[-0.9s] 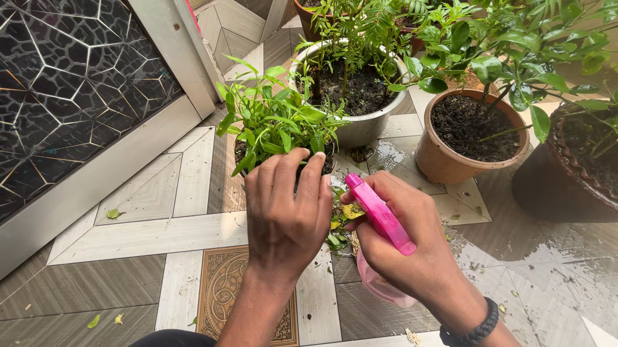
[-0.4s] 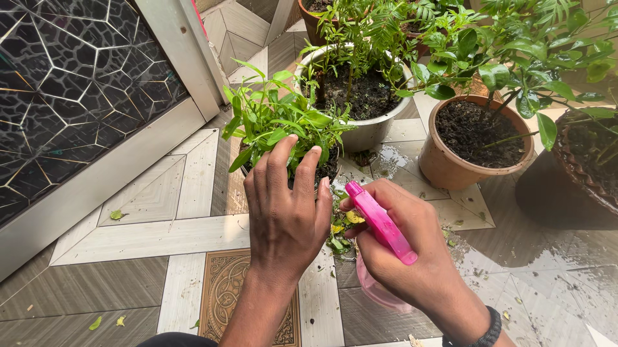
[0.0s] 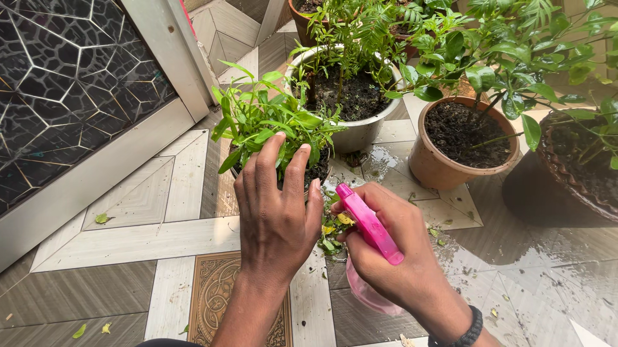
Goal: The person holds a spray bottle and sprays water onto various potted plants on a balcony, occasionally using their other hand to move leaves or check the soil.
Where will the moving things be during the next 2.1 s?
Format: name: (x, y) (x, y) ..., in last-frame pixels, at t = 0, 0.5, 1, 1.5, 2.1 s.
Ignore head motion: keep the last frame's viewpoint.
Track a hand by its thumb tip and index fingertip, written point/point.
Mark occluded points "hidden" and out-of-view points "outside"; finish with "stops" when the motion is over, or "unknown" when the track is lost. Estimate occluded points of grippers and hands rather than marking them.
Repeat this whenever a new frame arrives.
pink spray bottle: (373, 254) (369, 257) (443, 214) (484, 202) (477, 202)
left hand: (315, 184)/(301, 145) (318, 185)/(306, 146) (366, 181)/(368, 137) (403, 162)/(402, 118) (414, 152)/(402, 86)
right hand: (356, 237)/(342, 214) (351, 240)/(339, 215) (431, 180)/(423, 156) (483, 168)/(478, 146) (467, 172)/(464, 150)

